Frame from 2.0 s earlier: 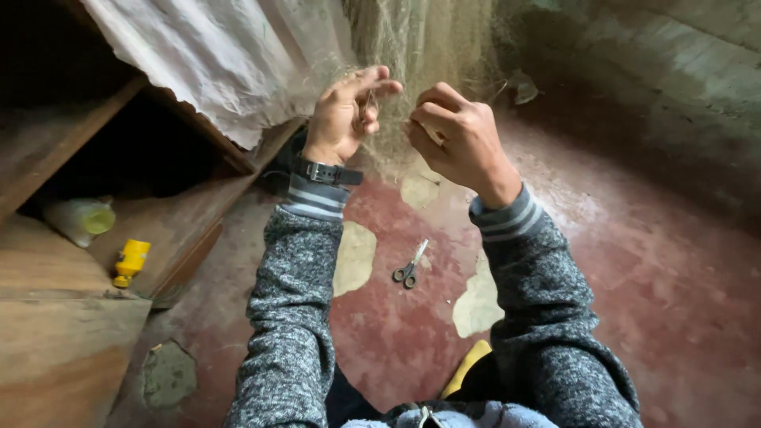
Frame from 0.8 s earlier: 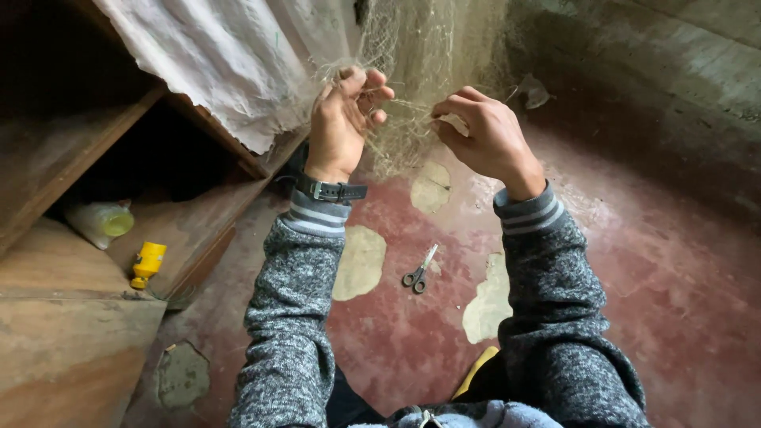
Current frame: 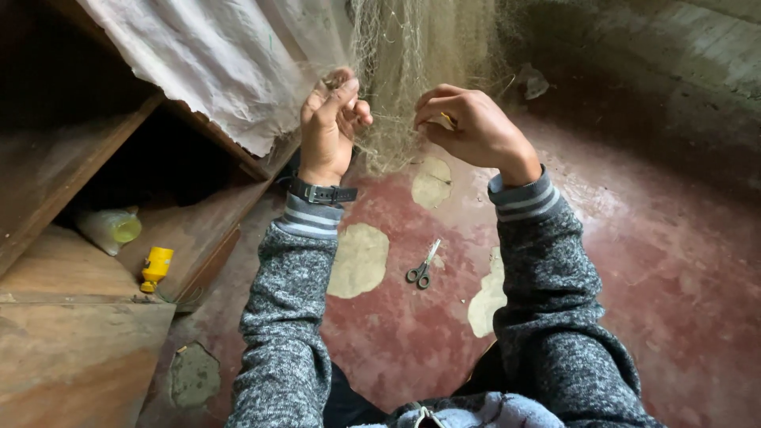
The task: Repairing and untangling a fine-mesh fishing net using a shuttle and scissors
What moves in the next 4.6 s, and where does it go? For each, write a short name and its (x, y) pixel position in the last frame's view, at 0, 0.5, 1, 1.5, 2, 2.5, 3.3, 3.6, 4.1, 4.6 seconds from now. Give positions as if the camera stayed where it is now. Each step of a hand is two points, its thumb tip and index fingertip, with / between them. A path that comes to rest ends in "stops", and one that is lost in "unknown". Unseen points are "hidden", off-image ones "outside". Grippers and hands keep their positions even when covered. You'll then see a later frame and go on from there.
fine-mesh fishing net: (414, 67) (417, 68) (423, 69) (425, 68) (426, 77) (402, 80) (413, 79) (408, 77) (408, 75) (397, 78)
orange netting shuttle: (447, 119) (450, 113) (454, 112) (452, 116) (525, 80) (449, 80) (498, 86) (526, 64) (572, 40) (450, 83)
left hand: (353, 84)/(346, 79) (333, 77)/(338, 80) (339, 78)/(340, 73) (343, 80)/(346, 81) (361, 91)/(364, 89) (399, 120)/(401, 107) (321, 92)/(333, 99) (325, 94)/(334, 104) (326, 97)/(334, 106) (347, 100)/(356, 109)
right hand: (424, 129)/(418, 127) (422, 119)/(415, 119) (429, 120)/(422, 121) (425, 127)/(423, 127) (537, 25)/(497, 40) (480, 24)/(430, 33) (451, 93)/(452, 92) (488, 69)/(483, 74) (547, 21)/(549, 32) (408, 77)/(404, 47)

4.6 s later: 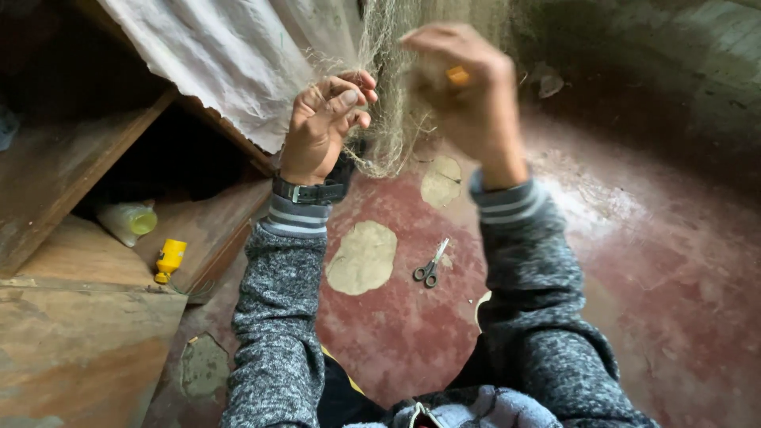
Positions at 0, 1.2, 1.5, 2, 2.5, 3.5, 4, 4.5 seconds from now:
fine-mesh fishing net: (404, 71) (390, 80) (402, 36) (388, 76) (394, 74) (404, 83) (404, 82) (408, 88)
orange netting shuttle: (457, 76) (439, 65) (412, 72) (439, 60) (438, 68) (452, 65) (457, 63) hidden
left hand: (355, 94)/(363, 103) (338, 89)/(336, 88) (342, 88)/(350, 79) (325, 78)/(331, 70) (326, 68)/(335, 63) (341, 73)/(340, 80) (347, 78)/(342, 88) (338, 82)/(335, 92)
right hand: (415, 71)/(411, 40) (391, 58)/(393, 66) (367, 66)/(362, 58) (397, 52)/(392, 61) (401, 54)/(404, 61) (416, 54)/(414, 63) (420, 49)/(419, 58) (604, 143)/(595, 141)

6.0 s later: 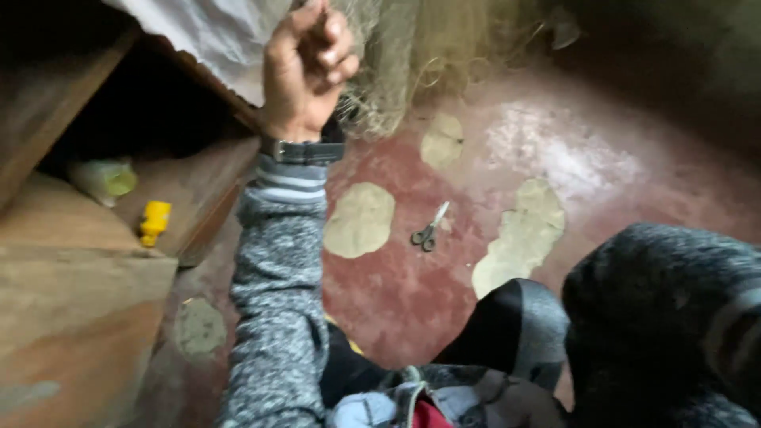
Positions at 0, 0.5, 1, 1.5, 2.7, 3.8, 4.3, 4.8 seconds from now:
fine-mesh fishing net: (416, 48) (418, 57) (401, 41) outside outside outside stops
orange netting shuttle: hidden hidden (444, 2) (440, 24) (431, 31) (422, 32) (420, 36) (416, 37)
left hand: (324, 17)/(323, 33) (345, 17)/(343, 45) (346, 15)/(358, 23) (333, 17)/(339, 20) (346, 32)/(333, 27) (352, 41)/(339, 33) (346, 39)/(338, 33) (346, 29)/(338, 30)
right hand: (585, 185)/(582, 179) (481, 63)/(486, 55) outside outside (408, 4)/(402, 8) (402, 11)/(399, 12) (398, 12)/(398, 15) (394, 11)/(394, 15)

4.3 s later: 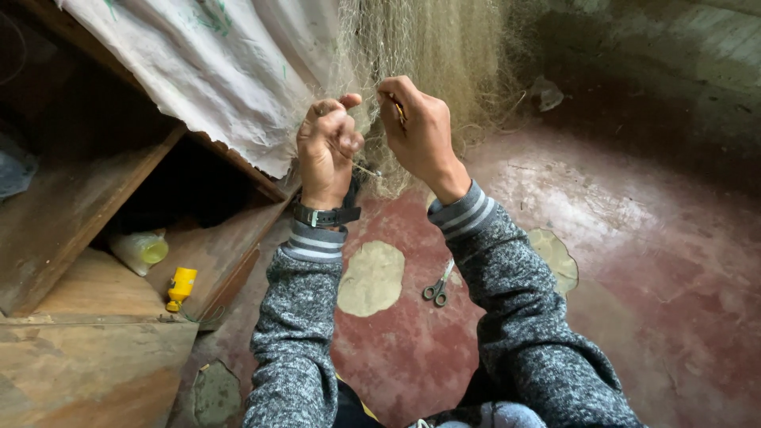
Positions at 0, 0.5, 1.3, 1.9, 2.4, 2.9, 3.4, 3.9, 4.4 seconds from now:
left hand: (343, 117)/(337, 113) (343, 110)/(337, 111) (338, 112)/(333, 110) (346, 116)/(341, 114) (345, 114)/(338, 110) (346, 116)/(340, 112) (345, 116)/(340, 111) (347, 117)/(344, 104) (352, 108)/(349, 100)
right hand: (382, 97)/(382, 99) (378, 96)/(378, 99) (384, 93)/(382, 97) (383, 99)/(379, 100) (387, 99)/(384, 103) (382, 102)/(381, 108) (371, 103)/(369, 106) stops

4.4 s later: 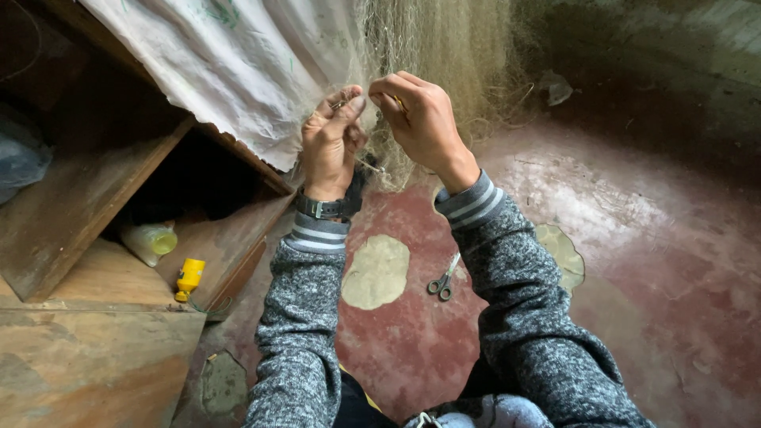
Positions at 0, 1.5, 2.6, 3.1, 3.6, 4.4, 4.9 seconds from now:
fine-mesh fishing net: (426, 62) (415, 75) (382, 85) (392, 82) (389, 81) (405, 86) (383, 92)
orange netting shuttle: (400, 102) (438, 57) (403, 35) hidden hidden (446, 53) (386, 75)
left hand: (358, 99)/(355, 91) (342, 95)/(344, 103) (338, 98)/(343, 109) (330, 99)/(335, 106) (303, 93)/(308, 102) (334, 91)/(338, 101) (328, 96)/(336, 104)
right hand: (374, 92)/(371, 96) (445, 61)/(430, 63) (389, 85)/(385, 70) unknown

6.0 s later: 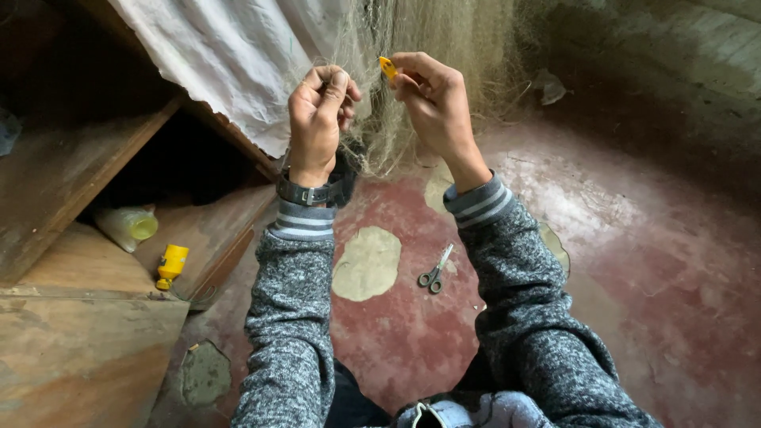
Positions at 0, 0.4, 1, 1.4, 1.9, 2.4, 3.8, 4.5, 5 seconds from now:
fine-mesh fishing net: (419, 50) (419, 48) (425, 47) (440, 43) (421, 56) (429, 45) (427, 49) (431, 34) (415, 41)
orange netting shuttle: (389, 71) (386, 71) (375, 72) (380, 93) (418, 54) (420, 51) (385, 102) (406, 56) (423, 34)
left hand: (342, 75)/(346, 83) (339, 74)/(344, 83) (367, 80)/(368, 75) (374, 77)/(369, 79) (394, 90)/(394, 87) (400, 98)/(401, 97) (368, 81)/(370, 82) (377, 84)/(377, 86) (398, 99)/(399, 92)
right hand: (395, 78)/(387, 66) (391, 81)/(386, 73) (378, 88)/(374, 74) (393, 84)/(376, 88) (427, 46)/(423, 39) (437, 36)/(428, 33) (386, 112)/(396, 128) (408, 71)/(397, 80) (429, 39)/(422, 44)

